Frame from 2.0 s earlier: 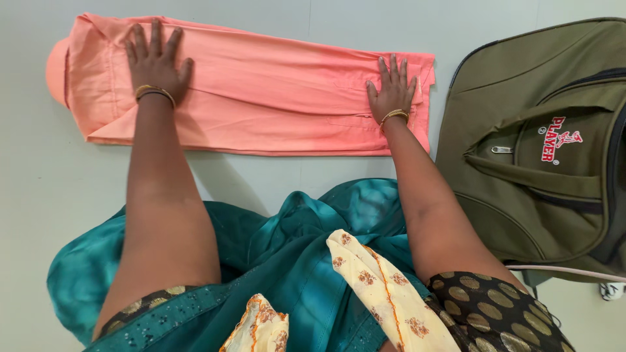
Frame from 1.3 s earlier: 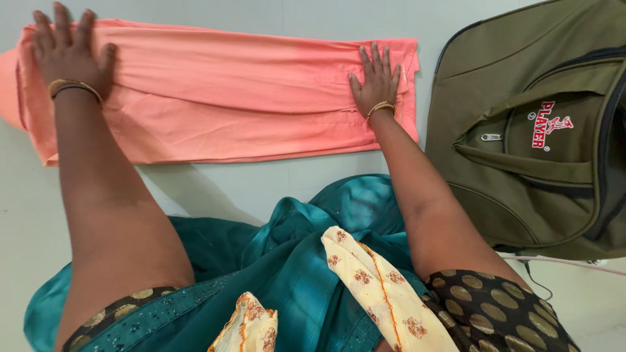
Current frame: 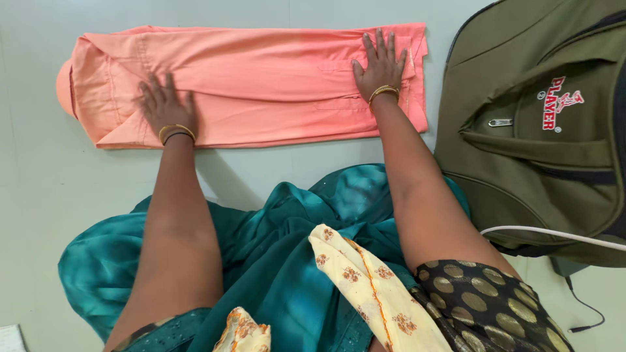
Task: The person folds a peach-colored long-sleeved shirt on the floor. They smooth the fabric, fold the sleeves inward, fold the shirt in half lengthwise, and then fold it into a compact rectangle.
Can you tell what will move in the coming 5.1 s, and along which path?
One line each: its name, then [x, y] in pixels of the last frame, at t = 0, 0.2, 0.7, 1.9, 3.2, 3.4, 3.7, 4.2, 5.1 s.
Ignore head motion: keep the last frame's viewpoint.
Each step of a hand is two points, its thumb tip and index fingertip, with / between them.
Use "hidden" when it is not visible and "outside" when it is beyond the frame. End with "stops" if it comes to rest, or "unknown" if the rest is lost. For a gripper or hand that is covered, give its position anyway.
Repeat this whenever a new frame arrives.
peach long-sleeved shirt: [245, 87] [245, 87] [245, 87] [245, 87] [242, 104] [240, 103] [219, 107] [197, 104] [195, 105]
left hand: [195, 90]/[170, 68] [242, 98]/[224, 73] [273, 102]/[264, 74] [275, 114]/[269, 89] [306, 145]/[304, 130] [300, 137]/[299, 126] [296, 109]/[300, 96] [280, 107]/[291, 108] [258, 105]/[260, 94]
right hand: [354, 63]/[367, 35] [352, 62]/[364, 35] [332, 53]/[343, 25] [334, 88]/[347, 63] [386, 97]/[394, 100] [382, 96]/[394, 88] [341, 95]/[347, 82] [347, 87]/[338, 79] [334, 114]/[328, 101]

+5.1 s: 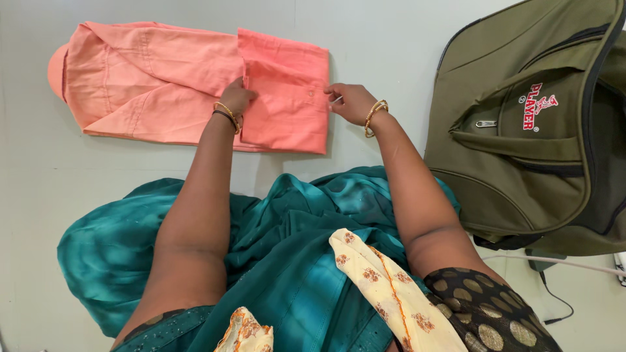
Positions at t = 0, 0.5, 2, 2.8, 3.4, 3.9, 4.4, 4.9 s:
left hand: [256, 94]/[258, 83] [259, 90]/[247, 84] [303, 151]/[308, 108] [288, 105]/[289, 92] [287, 98]/[290, 84] [324, 141]/[329, 119] [318, 135]/[326, 128] [317, 134]/[327, 128]
right hand: [333, 106]/[327, 92] [323, 109]/[318, 90] [305, 59]/[308, 44] [320, 34]/[321, 28] [315, 41]/[317, 34] [329, 50]/[330, 47] [331, 46]/[335, 46] [344, 23]/[345, 26]

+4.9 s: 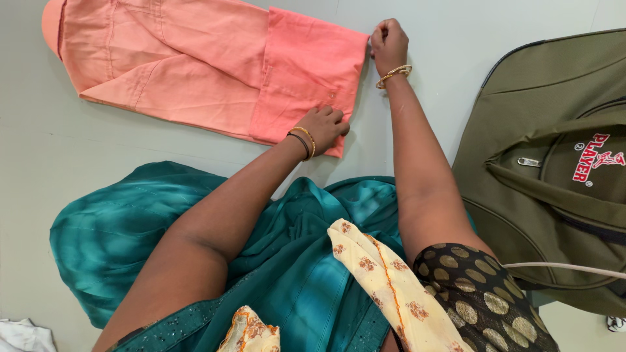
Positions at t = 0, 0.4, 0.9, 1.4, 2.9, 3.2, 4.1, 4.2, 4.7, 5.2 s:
left hand: [332, 137]/[342, 133] [331, 137]/[342, 132] [331, 140]/[341, 133] [333, 142]/[341, 135] [319, 105]/[301, 64] [320, 105]/[302, 60] [322, 103]/[306, 60] [323, 103]/[307, 60] [321, 100]/[306, 65] [324, 101]/[306, 57]
right hand: [377, 27]/[378, 31] [369, 41]/[367, 35] [371, 32]/[369, 31] [377, 27]/[379, 26] [299, 72]/[290, 41] [342, 48]/[351, 15] [332, 50]/[346, 18] [347, 46]/[362, 13] [294, 80]/[285, 54] [358, 34]/[378, 5]

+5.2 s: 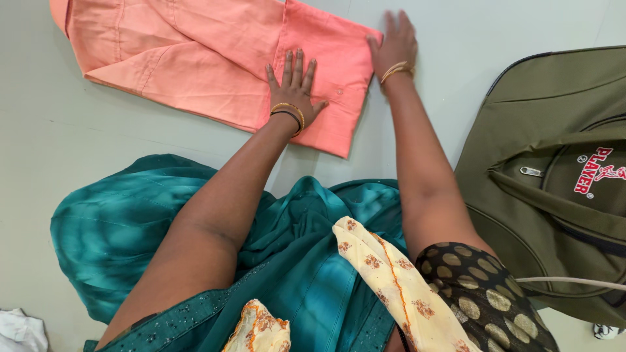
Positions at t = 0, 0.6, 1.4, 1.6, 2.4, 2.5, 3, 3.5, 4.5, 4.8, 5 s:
peach long-sleeved shirt: [219, 59] [230, 54] [244, 54] [245, 53] [271, 76] [277, 74] [292, 67] [307, 85] [324, 123] [329, 119] [331, 114]
left hand: [327, 102]/[312, 58] [327, 100]/[320, 54] [329, 101]/[324, 58] [330, 101]/[325, 58] [299, 121]/[300, 110] [304, 118]/[304, 108] [287, 125]/[263, 69] [311, 146]/[276, 95] [267, 155]/[253, 143] [278, 154]/[265, 149] [278, 150]/[269, 149]
right hand: [364, 37]/[386, 10] [374, 54]/[381, 36] [357, 43]/[381, 15] [369, 43]/[399, 19] [388, 64]/[402, 43] [358, 73]/[367, 60] [336, 97]/[355, 67] [339, 143]/[346, 122] [347, 172]/[354, 177] [343, 175]/[346, 179] [341, 178]/[346, 180]

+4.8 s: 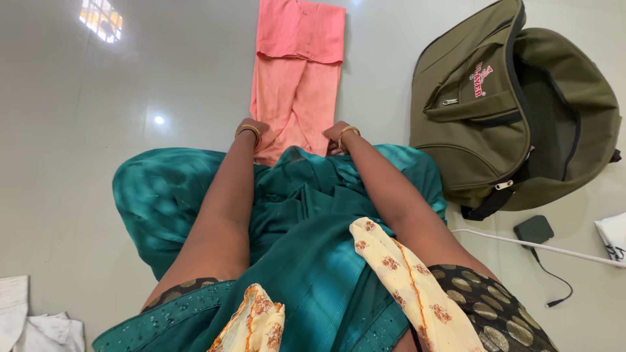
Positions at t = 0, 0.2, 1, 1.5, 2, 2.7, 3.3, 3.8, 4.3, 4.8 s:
peach long-sleeved shirt: [296, 83] [298, 80] [317, 102] [307, 103] [305, 95] [301, 88] [304, 79] [301, 76] [297, 75] [297, 72]
left hand: [266, 127]/[256, 128] [267, 126]/[260, 130] [285, 123]/[293, 120] [278, 96]/[278, 93] [271, 86]/[263, 84] [263, 79]/[266, 54] [271, 67]/[267, 50] [264, 52]/[262, 40] [266, 56]/[252, 39] [255, 41]/[245, 29]
right hand: [322, 133]/[325, 138] [320, 135]/[325, 139] [366, 115]/[362, 108] [364, 82]/[354, 79] [338, 82]/[345, 74] [334, 75]/[339, 65] [336, 68]/[339, 59] [331, 59]/[334, 41] [337, 68]/[338, 46] [331, 66]/[335, 44]

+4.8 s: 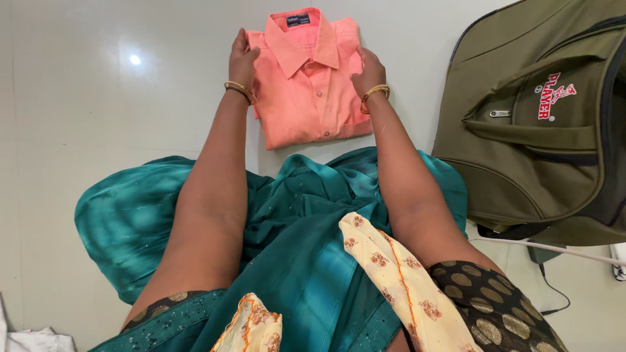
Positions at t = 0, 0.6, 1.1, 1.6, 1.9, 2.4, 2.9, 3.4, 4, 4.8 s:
peach long-sleeved shirt: [309, 82] [311, 74] [314, 75] [314, 74] [317, 76] [315, 71] stops
left hand: [256, 45]/[243, 25] [265, 66]/[260, 72] [275, 82]/[270, 96] [273, 103]/[256, 95] [324, 117]/[329, 89] [324, 126]/[320, 96] [327, 125]/[323, 90] [325, 127]/[329, 94] [325, 125]/[329, 93] [309, 103]/[304, 77]
right hand: [352, 76]/[359, 46] [351, 79]/[369, 38] [351, 97]/[373, 51] [355, 112]/[377, 62] [360, 113]/[378, 66] [305, 95]/[312, 68] [313, 92]/[323, 70] [338, 67]/[351, 53] [349, 37]/[367, 16] [315, 88]/[309, 72]

